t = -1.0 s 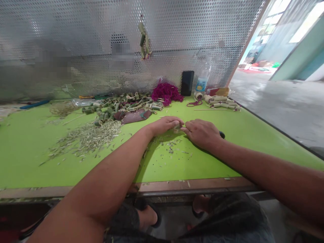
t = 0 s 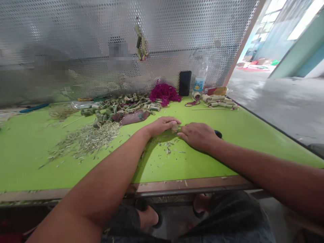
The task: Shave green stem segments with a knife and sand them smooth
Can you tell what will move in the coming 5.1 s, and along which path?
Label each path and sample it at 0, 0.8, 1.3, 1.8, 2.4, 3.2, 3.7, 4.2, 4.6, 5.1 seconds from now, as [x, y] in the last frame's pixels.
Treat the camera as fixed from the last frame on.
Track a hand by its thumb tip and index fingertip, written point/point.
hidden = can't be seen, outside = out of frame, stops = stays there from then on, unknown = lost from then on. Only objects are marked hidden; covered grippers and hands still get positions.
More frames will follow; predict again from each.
left hand: [177, 123]/[180, 124] [177, 123]/[181, 124] [178, 123]/[181, 125] [177, 122]/[181, 125] [178, 122]/[180, 125] [180, 123]/[177, 128] [180, 122]/[177, 128] [180, 122]/[176, 129] [178, 122]/[180, 125] [178, 122]/[180, 125]

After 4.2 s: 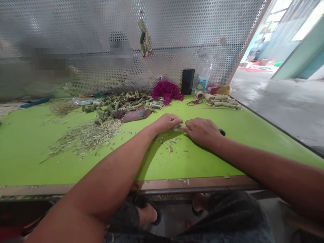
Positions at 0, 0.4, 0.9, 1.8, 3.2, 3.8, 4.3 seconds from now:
left hand: [183, 121]/[178, 128] [181, 120]/[182, 123] stops

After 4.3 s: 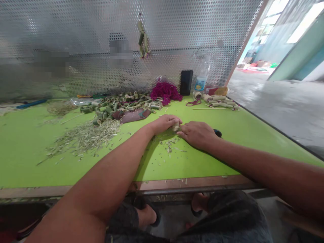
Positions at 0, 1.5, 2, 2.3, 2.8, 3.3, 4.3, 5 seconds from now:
right hand: [178, 133]/[185, 134] [182, 127]/[189, 131] stops

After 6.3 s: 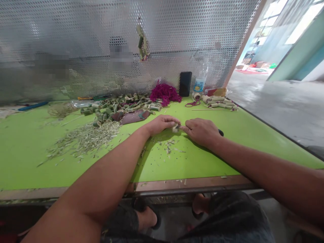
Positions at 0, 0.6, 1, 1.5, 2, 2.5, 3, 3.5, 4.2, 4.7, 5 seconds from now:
right hand: [182, 126]/[188, 130] [181, 127]/[188, 130] [181, 127]/[187, 131] [177, 133]/[184, 134] [180, 126]/[186, 129] [178, 131]/[185, 133] [181, 126]/[188, 129] stops

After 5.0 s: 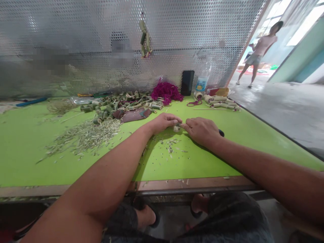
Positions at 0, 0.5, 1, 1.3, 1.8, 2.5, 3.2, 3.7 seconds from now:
left hand: [179, 122]/[181, 122] [179, 122]/[181, 123] [180, 124]/[182, 123] [182, 125]/[183, 125] [180, 123]/[181, 122] [179, 122]/[181, 121] [181, 121]/[178, 113] [185, 114]/[180, 108]
right hand: [183, 124]/[189, 128] [179, 132]/[186, 134] [183, 126]/[189, 129] [182, 127]/[187, 130] [181, 127]/[187, 129] [176, 132]/[181, 133] [186, 125]/[186, 112] [176, 126]/[177, 122]

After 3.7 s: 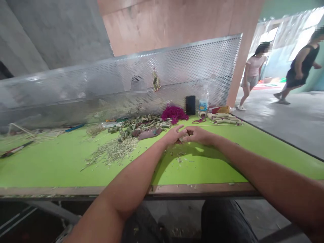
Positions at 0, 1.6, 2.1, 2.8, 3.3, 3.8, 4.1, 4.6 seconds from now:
short green stem segment: [183, 138] [207, 121] stops
brown sandpaper sheet with green back: [150, 134] [149, 127] [166, 123] [140, 149] [208, 170] [145, 150] [159, 130] [170, 138]
left hand: [189, 130]/[186, 126] [145, 128]/[144, 127] [160, 117]/[160, 122] [136, 145]/[134, 147] [199, 156]/[195, 158] [140, 147]/[138, 148] [155, 124]/[150, 128] unknown
right hand: [183, 140]/[184, 137] [197, 122]/[202, 124] stops

